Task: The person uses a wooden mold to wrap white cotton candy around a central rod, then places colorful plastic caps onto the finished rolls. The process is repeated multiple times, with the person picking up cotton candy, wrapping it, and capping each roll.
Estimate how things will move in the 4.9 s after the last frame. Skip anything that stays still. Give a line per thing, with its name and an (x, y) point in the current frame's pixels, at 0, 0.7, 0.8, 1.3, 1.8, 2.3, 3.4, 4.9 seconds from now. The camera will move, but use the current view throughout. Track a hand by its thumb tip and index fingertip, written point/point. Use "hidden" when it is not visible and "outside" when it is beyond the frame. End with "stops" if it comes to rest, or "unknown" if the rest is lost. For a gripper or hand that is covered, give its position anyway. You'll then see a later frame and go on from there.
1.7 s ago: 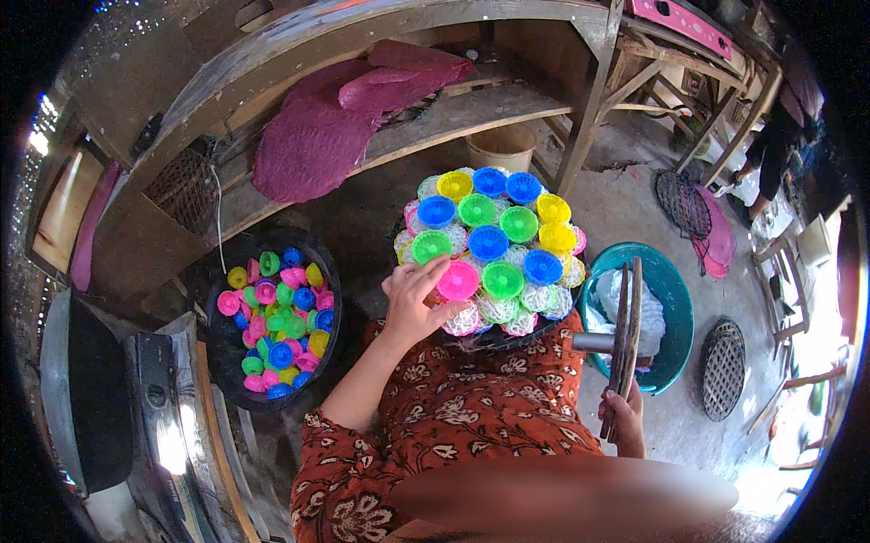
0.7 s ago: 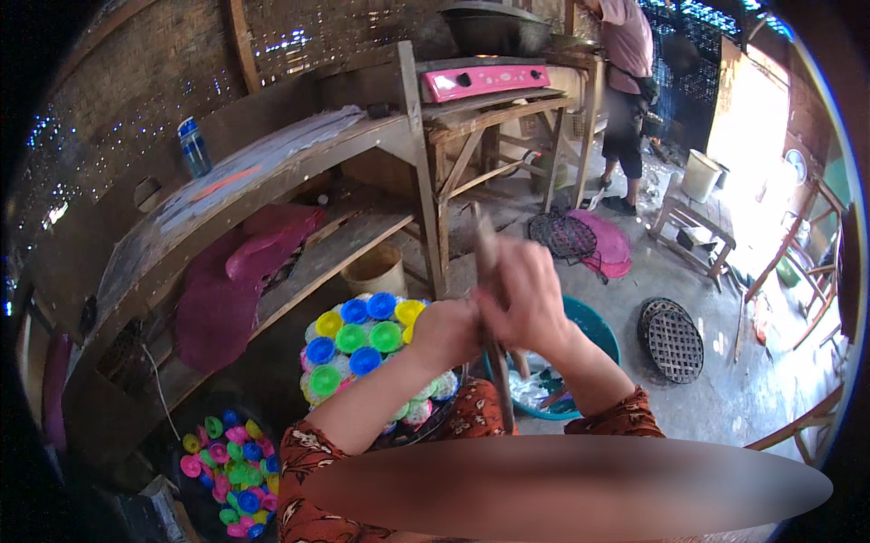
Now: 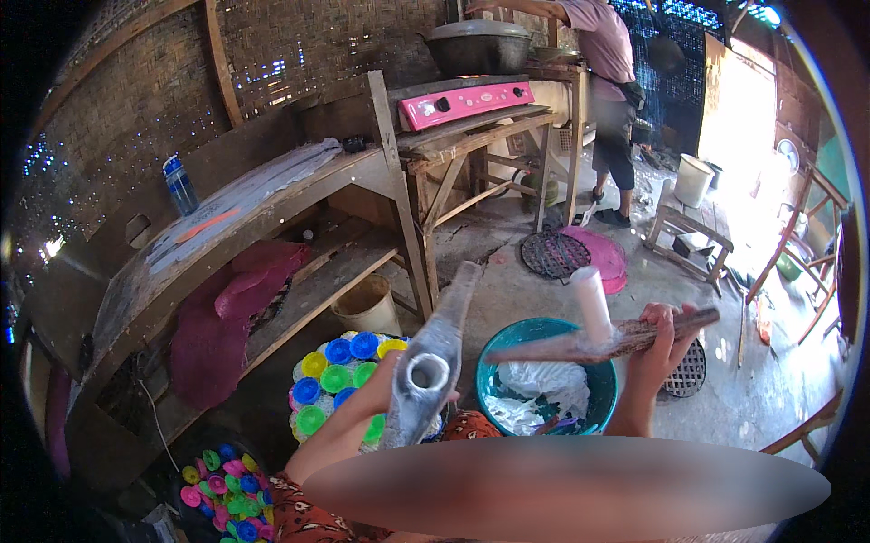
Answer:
wooden press handle with metal tube: (426, 373) (297, 386) (297, 378) (297, 370) (317, 363) (297, 365) (448, 354) (481, 352)
wooden plunger handle with white rod: (600, 342) (416, 367) (417, 363) (416, 366) (420, 366) (391, 370) (481, 400) (468, 402)
wooden-handled dough spatula: (548, 425) (551, 426) (555, 422) (565, 409) (570, 382) (560, 387) (576, 348) (545, 333)
left hand: (451, 396)/(444, 373) (312, 384)/(310, 355) (315, 380)/(312, 349) (314, 374)/(315, 350) (328, 373)/(329, 343) (299, 379)/(305, 348) (465, 362)/(459, 344) (482, 346)/(475, 334)
right hand: (663, 316)/(680, 302) (548, 423)/(559, 414) (550, 428)/(563, 425) (555, 422)/(568, 417) (584, 381)/(590, 383) (562, 388)/(565, 391) (602, 366)/(600, 368) (588, 337)/(592, 325)

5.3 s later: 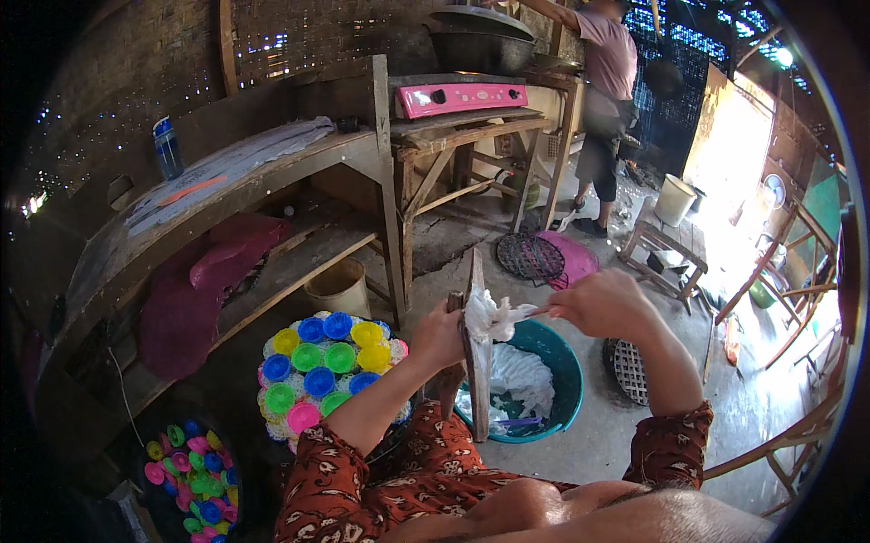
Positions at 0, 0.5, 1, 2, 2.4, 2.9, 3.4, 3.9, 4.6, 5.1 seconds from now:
wooden press handle with metal tube: (477, 337) (434, 311) (455, 326) (394, 293) (253, 292) (213, 345) (227, 391) (206, 391) (202, 450) (248, 487)
wooden plunger handle with white rod: (450, 380) (452, 388) (453, 374) (440, 361) (354, 370) (345, 367) (231, 370) (211, 364) (203, 434) (178, 465)
wooden-handled dough spatula: (531, 314) (548, 288) (511, 326) (502, 324) (513, 370) (522, 413) stops
left hand: (475, 333)/(468, 316) (453, 317)/(445, 308) (457, 314)/(447, 298) (410, 297)/(410, 280) (287, 312)/(283, 286) (253, 367)/(237, 297) (244, 416)/(238, 374) (256, 405)/(241, 364) (230, 483)/(210, 433) (108, 485)/(67, 383)
right hand: (557, 314)/(568, 310) (594, 306)/(600, 303) (545, 360)/(551, 352) (527, 357)/(532, 348) (490, 415)/(493, 410) (393, 356)/(316, 367) (244, 430)/(219, 330) (255, 433)/(195, 392) (253, 508)/(252, 478) (252, 447)/(256, 478)

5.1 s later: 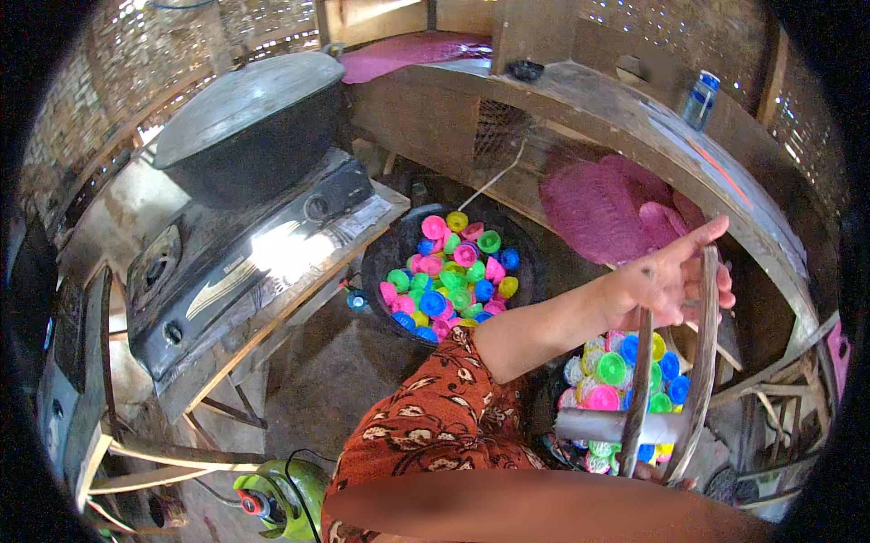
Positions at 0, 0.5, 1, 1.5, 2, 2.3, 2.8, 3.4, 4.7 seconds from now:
wooden press handle with metal tube: (633, 424) (652, 357) (646, 353) (649, 359) (644, 356) (645, 348) (673, 336) (605, 320) (577, 295)
wooden plunger handle with white rod: (699, 394) (675, 342) (668, 340) (666, 346) (661, 348) (660, 339) (691, 328) (597, 297) (565, 275)
left hand: (669, 323)/(720, 222) (635, 234)/(667, 248) (626, 241)/(653, 249) (630, 249)/(650, 263) (628, 247)/(648, 264) (625, 230)/(650, 246) (651, 209)/(685, 224) (607, 296)/(619, 296) (601, 294)/(581, 308)
right hand: (706, 438)/(641, 425) (706, 390)/(656, 407) (691, 385)/(659, 402) (686, 388)/(666, 417) (673, 397)/(663, 423) (671, 388)/(658, 410) (707, 396)/(678, 404) (655, 395)/(657, 372) (665, 393)/(664, 389)

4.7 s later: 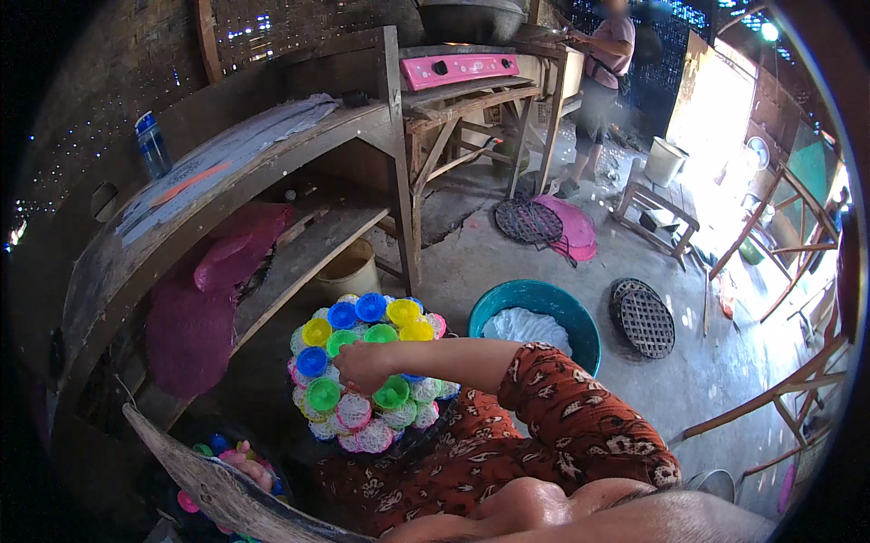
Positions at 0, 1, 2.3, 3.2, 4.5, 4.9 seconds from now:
wooden press handle with metal tube: (238, 482) (266, 504) (241, 496) (243, 492) (286, 429) (272, 432)
wooden plunger handle with white rod: (217, 491) (237, 508) (224, 508) (225, 501) (276, 410) (264, 415)
left hand: (242, 446)/(249, 484) (216, 461)/(252, 454) (237, 499)/(249, 482) (267, 488)/(244, 476) (174, 396)/(181, 382) (163, 397)/(173, 388)
right hand: (361, 391)/(358, 388) (350, 398)/(346, 395) (353, 409)/(338, 410) (340, 409)/(331, 408) (307, 399)/(348, 414) (293, 412)/(329, 418)

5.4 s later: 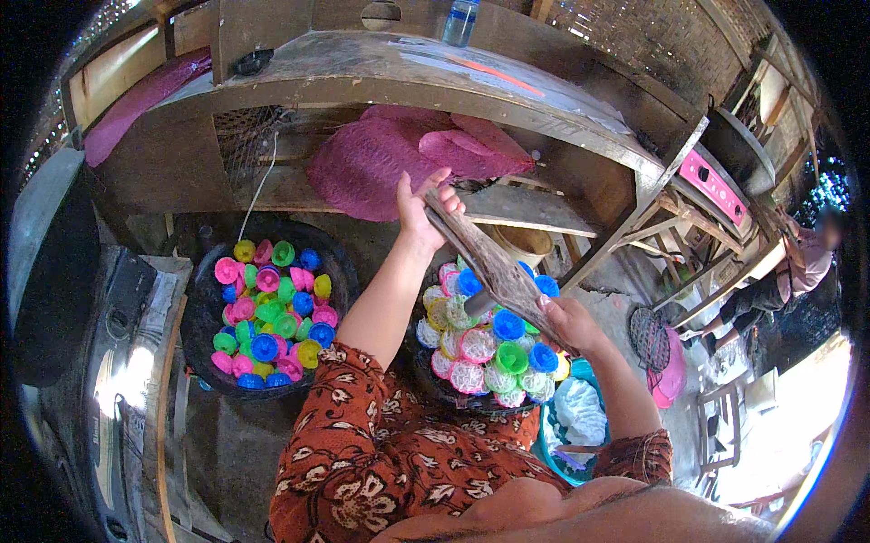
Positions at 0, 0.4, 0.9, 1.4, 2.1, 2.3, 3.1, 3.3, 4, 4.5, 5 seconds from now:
wooden press handle with metal tube: (491, 289) (503, 273) (511, 267) (525, 251) (376, 306) (340, 319) (326, 328) (323, 329) (328, 329) (321, 332) (319, 333)
wooden plunger handle with white rod: (503, 271) (517, 260) (529, 254) (546, 240) (377, 286) (335, 302) (318, 306) stops
left hand: (403, 175)/(444, 172) (476, 245)/(482, 269) (474, 252)/(488, 288) (483, 321)/(483, 293) (387, 284)/(374, 261) (335, 294)/(329, 271) (314, 296)/(309, 275) (331, 302)/(311, 278) (316, 299)/(311, 278) (302, 300)/(307, 279) (295, 300)/(309, 281)
right hand: (540, 298)/(539, 324) (555, 292)/(548, 318) (562, 292)/(551, 311) (576, 281)/(560, 302) (492, 274)/(496, 288) (486, 285)/(498, 295) (462, 287)/(478, 291) (466, 288)/(474, 289) (488, 274)/(493, 274) (459, 286)/(472, 287) (445, 297)/(458, 291)

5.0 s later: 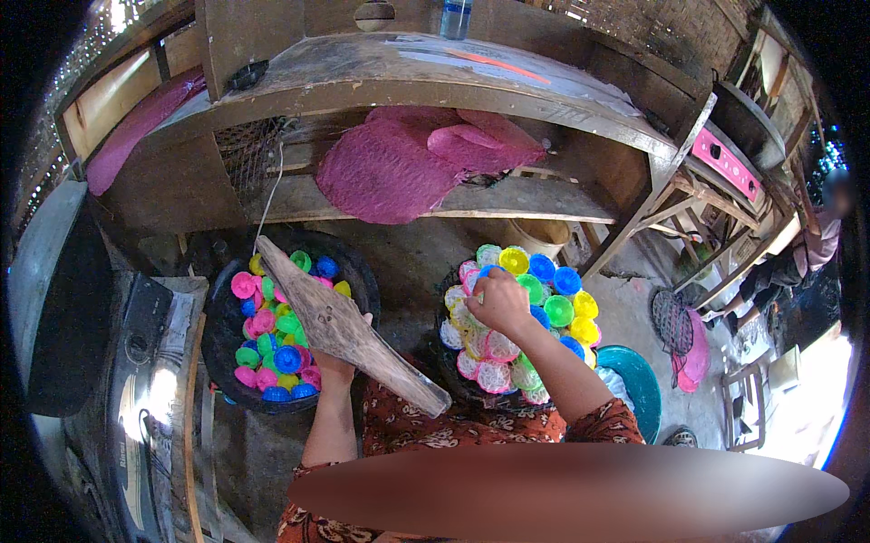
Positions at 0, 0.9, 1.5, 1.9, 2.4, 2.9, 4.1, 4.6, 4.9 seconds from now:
wooden press handle with metal tube: (343, 348) (342, 348) (344, 344) (347, 346) hidden hidden (704, 422) (690, 378) (668, 357)
wooden plunger handle with white rod: (337, 324) (335, 324) (337, 323) (340, 325) (353, 326) (449, 314) (733, 436) (761, 406) (705, 375)
left hand: (315, 317)/(328, 296) (328, 319)/(326, 297) (326, 316)/(326, 296) (326, 319)/(332, 299) (367, 316)/(355, 295) (469, 306)/(473, 284) (674, 422)/(678, 406) (699, 391)/(701, 368) (674, 373)/(680, 347)
right hand: (467, 301)/(480, 294) (468, 298)/(479, 294) (499, 292)/(504, 292) (505, 304)/(503, 297) (612, 283)/(610, 278) (654, 379)/(657, 377) (717, 434)/(742, 412) (786, 434)/(789, 436) (711, 404)/(720, 386)

